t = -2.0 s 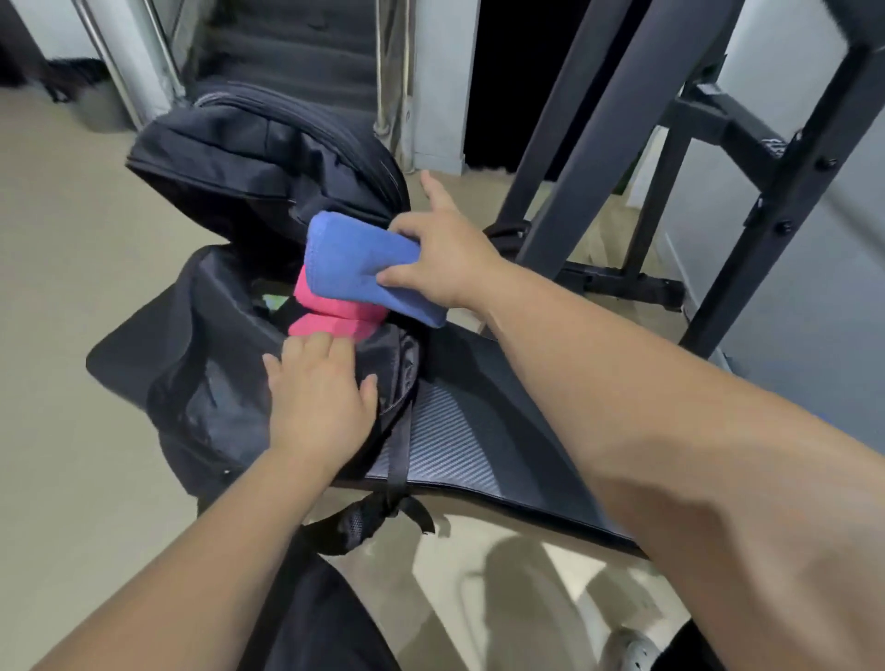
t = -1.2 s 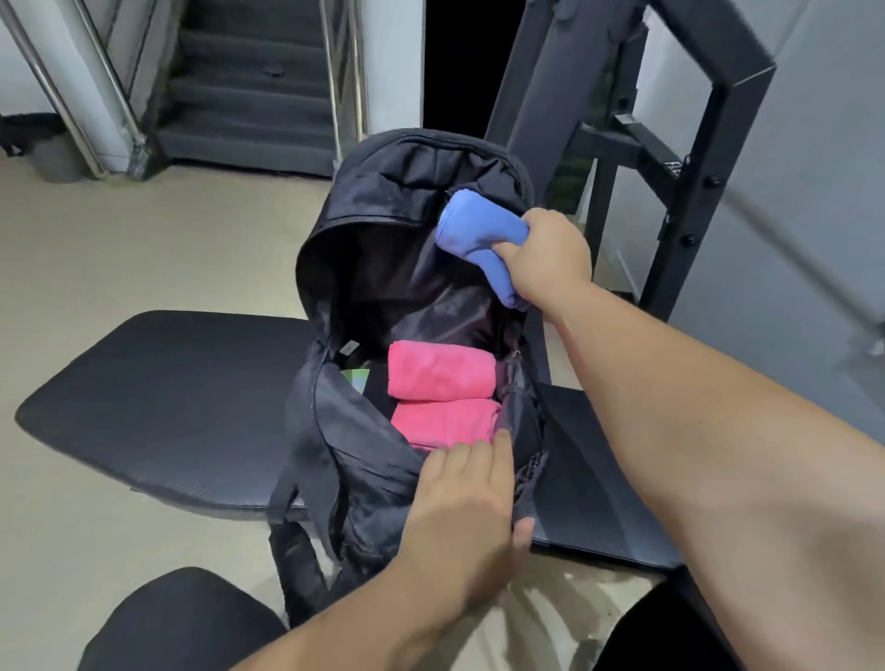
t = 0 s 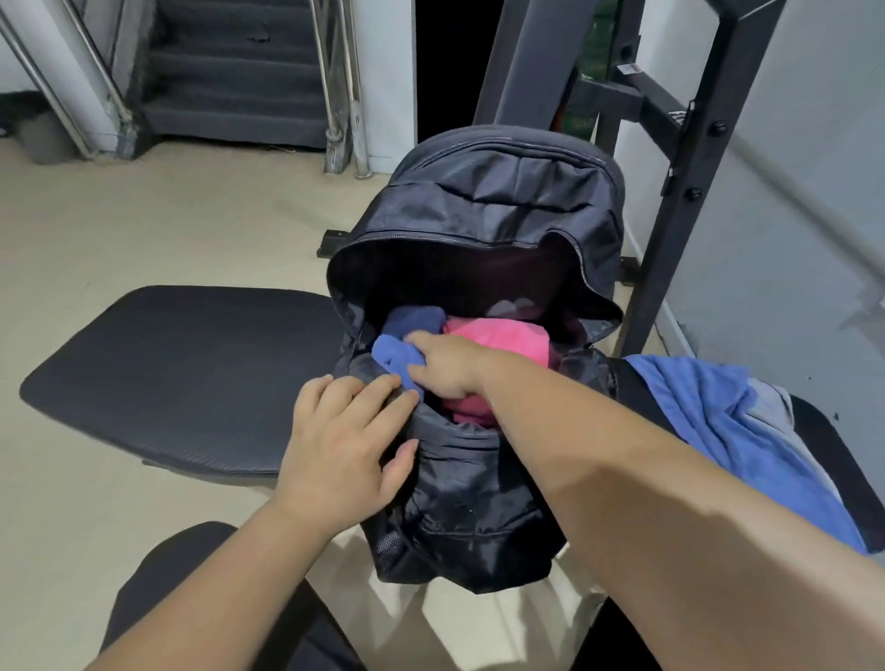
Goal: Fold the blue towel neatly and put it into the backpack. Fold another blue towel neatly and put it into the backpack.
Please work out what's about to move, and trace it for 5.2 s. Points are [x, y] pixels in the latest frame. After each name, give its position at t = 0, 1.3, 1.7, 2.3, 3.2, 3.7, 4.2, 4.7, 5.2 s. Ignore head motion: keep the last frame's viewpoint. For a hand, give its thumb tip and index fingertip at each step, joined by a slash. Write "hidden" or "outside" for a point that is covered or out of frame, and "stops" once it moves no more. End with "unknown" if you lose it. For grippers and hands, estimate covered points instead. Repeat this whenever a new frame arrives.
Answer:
black backpack: [473, 353] [451, 348] [390, 329] [228, 294] [230, 309] stops
rolled blue towel: [404, 343] [188, 298] stops
blue microfiber towel: [733, 436] [733, 436] [733, 436] [733, 436] [747, 447] [713, 447] [618, 440] [588, 441] [593, 441]
light grey towel: [777, 422] [777, 422] [777, 422] [777, 422] [777, 422] [723, 405] [636, 390] [663, 389] [695, 415]
left hand: [406, 436]/[402, 392] [520, 446]/[554, 386] [404, 420]/[439, 372] [164, 388]/[192, 339] [519, 454]/[507, 409] [537, 469]/[527, 402] [552, 467]/[527, 427] [505, 455]/[461, 433] [640, 522]/[628, 445]
right hand: [414, 369]/[410, 343] [551, 330]/[601, 283] [458, 337]/[488, 271] [231, 297]/[283, 243] [635, 423]/[677, 413] [577, 442]/[566, 410] [589, 414]/[589, 399] [635, 413]/[644, 382] [632, 432]/[654, 403]

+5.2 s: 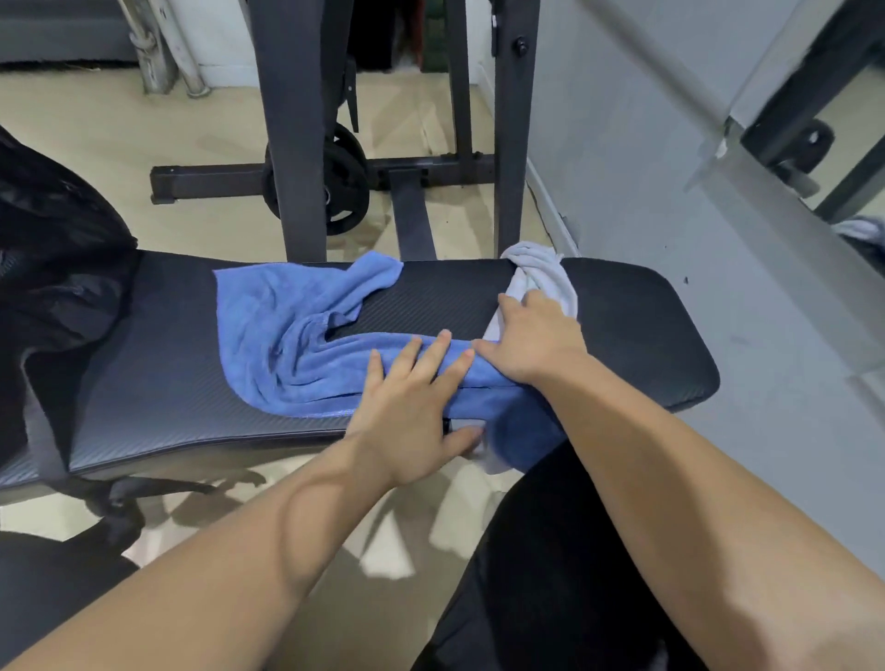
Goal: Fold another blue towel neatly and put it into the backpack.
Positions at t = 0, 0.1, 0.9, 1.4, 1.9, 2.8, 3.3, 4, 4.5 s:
blue microfiber towel: [359, 360] [365, 357] [360, 369] [352, 357] [315, 443] outside [283, 463] [322, 385] [349, 351]
light grey towel: [532, 304] [534, 306] [586, 343] [618, 324] stops
left hand: [479, 429]/[466, 351] [478, 428]/[463, 358] [370, 401]/[362, 400] [385, 364]/[380, 349] [265, 358]/[265, 394] [265, 417]/[203, 458] [258, 346]/[220, 374] [287, 312]/[265, 333] [299, 257]/[278, 273]
right hand: [476, 336]/[502, 300] [478, 350]/[504, 305] [580, 326]/[582, 295] [496, 324]/[476, 328] [429, 359]/[489, 347] [354, 428]/[380, 452] [474, 383]/[476, 390] [474, 372]/[465, 373] [482, 251]/[468, 256]

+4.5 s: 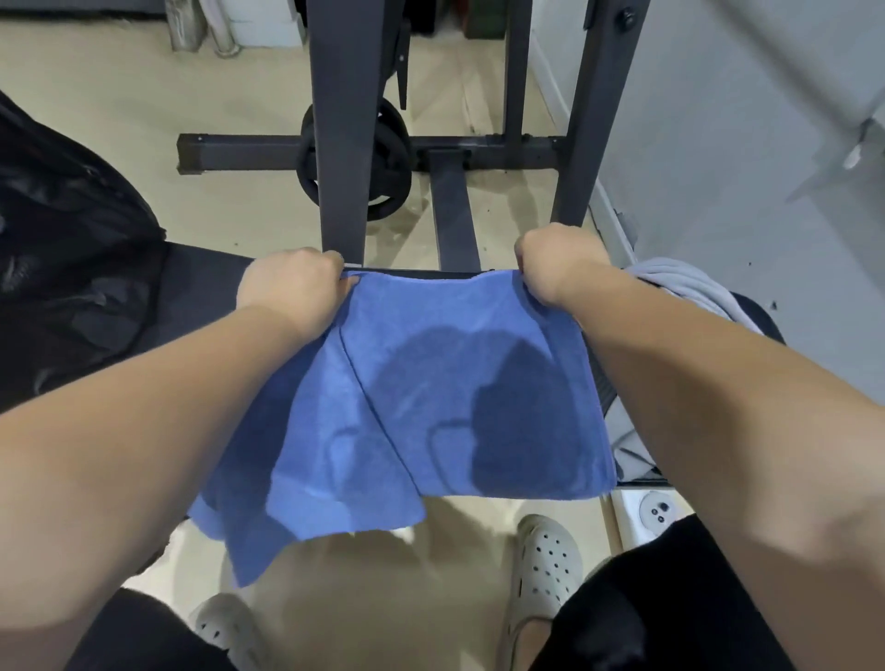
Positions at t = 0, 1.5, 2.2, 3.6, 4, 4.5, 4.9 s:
blue microfiber towel: [415, 401] [430, 385] [422, 394] [418, 396] [369, 388] [371, 373] [382, 367]
left hand: [347, 266]/[322, 283] [282, 363]/[262, 331] [189, 396]/[167, 406] [296, 496]/[248, 472] [169, 416]/[134, 455] [184, 423]/[162, 435] [213, 439]/[209, 436]
right hand: [556, 269]/[538, 272] [507, 319]/[539, 277] [299, 429]/[311, 355] [268, 281]/[269, 305] [270, 234]/[261, 233] [244, 259]/[232, 273] [253, 306]/[268, 266]

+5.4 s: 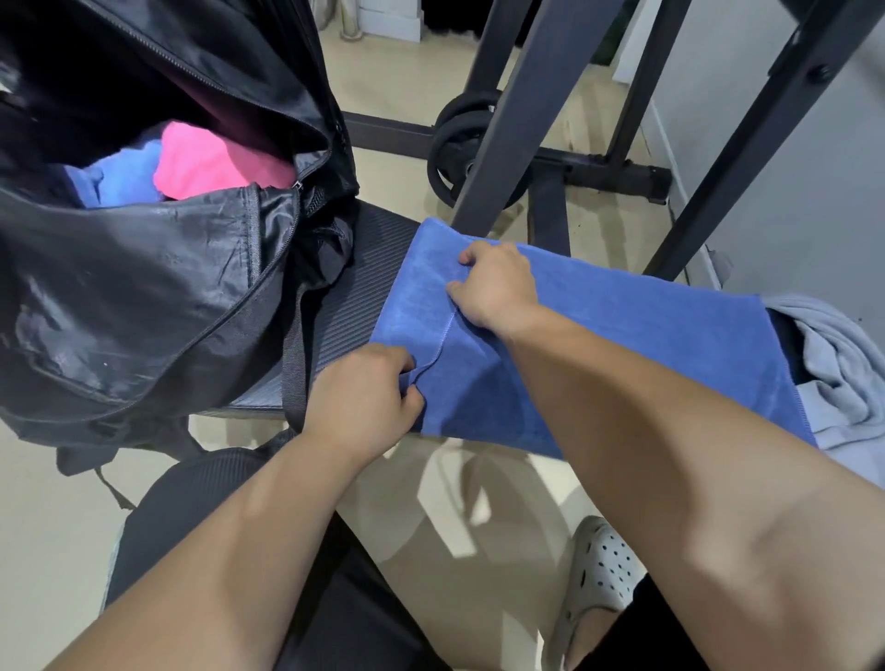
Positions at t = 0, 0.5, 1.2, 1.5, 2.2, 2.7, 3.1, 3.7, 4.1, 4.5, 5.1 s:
blue microfiber towel: [581, 346] [585, 346] [630, 351] [628, 367] [644, 375] [597, 363] [502, 341] [498, 342] [503, 343] [556, 340] [547, 356]
left hand: [412, 382]/[410, 368] [388, 392]/[391, 392] [617, 404]/[618, 404] [626, 430]/[625, 428] [646, 361]/[609, 325] [562, 362]/[515, 295] [462, 346]/[418, 281] [563, 446]/[543, 415] [529, 419]/[522, 423] [645, 415]/[637, 418] [661, 434]/[645, 444]
right hand: [458, 278]/[461, 261] [457, 269]/[456, 244] [627, 263]/[626, 232] [627, 316]/[626, 287] [643, 316]/[667, 281] [564, 323]/[601, 283] [471, 306]/[508, 266] [514, 305]/[525, 271] [518, 284]/[524, 256] [626, 280]/[625, 219] [663, 338]/[635, 323]

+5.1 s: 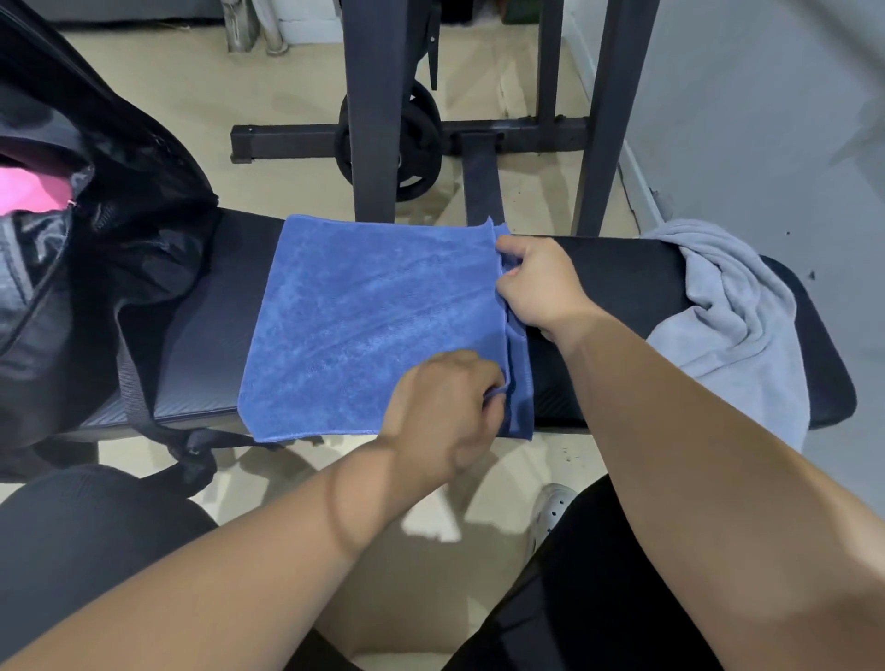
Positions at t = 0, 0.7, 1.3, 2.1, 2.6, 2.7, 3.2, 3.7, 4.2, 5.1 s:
blue microfiber towel: [387, 329] [399, 329] [410, 328] [405, 348] [412, 366] [412, 365] [424, 345] [435, 341] [420, 290] [411, 337]
left hand: [495, 389]/[484, 402] [534, 405]/[507, 417] [401, 318]/[364, 265] [405, 400]/[358, 328] [328, 292]/[333, 276] [320, 286]/[326, 280] [293, 207]/[313, 206] [312, 243]/[322, 240] [300, 163]/[325, 168] [284, 387]/[302, 380]
right hand: [520, 290]/[498, 280] [496, 271]/[498, 263] [507, 233]/[512, 247] [424, 338]/[458, 293] [492, 288]/[482, 282] [490, 287]/[484, 285] [495, 214]/[494, 216] [511, 230]/[497, 233] [525, 172]/[511, 177] [549, 373]/[537, 367]

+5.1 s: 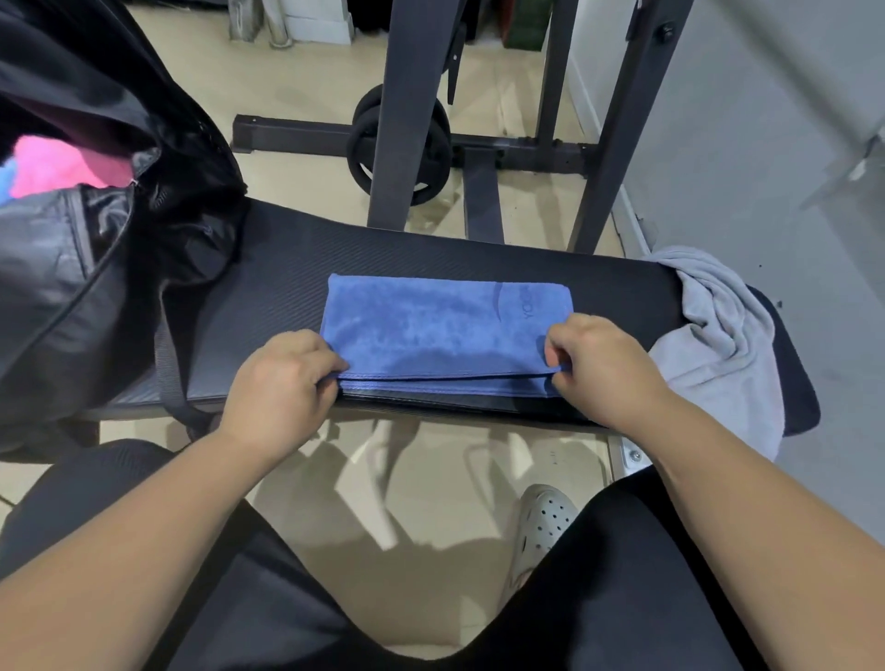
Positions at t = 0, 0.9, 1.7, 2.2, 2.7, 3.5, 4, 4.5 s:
blue microfiber towel: [447, 335] [442, 335] [444, 336] [448, 334] [498, 329] [528, 336] [490, 357] [480, 362]
left hand: [324, 375]/[339, 369] [411, 327]/[376, 269] [353, 316]/[327, 315] [356, 305]/[348, 302] [487, 268]/[491, 244] [549, 341]/[499, 286] [474, 323]/[432, 262] [471, 393]/[438, 291]
right hand: [568, 375]/[560, 369] [449, 319]/[486, 276] [393, 332]/[448, 282] [392, 331]/[447, 282] [545, 228]/[514, 250] [558, 295]/[574, 246] [525, 336]/[540, 355] [511, 399]/[489, 282]

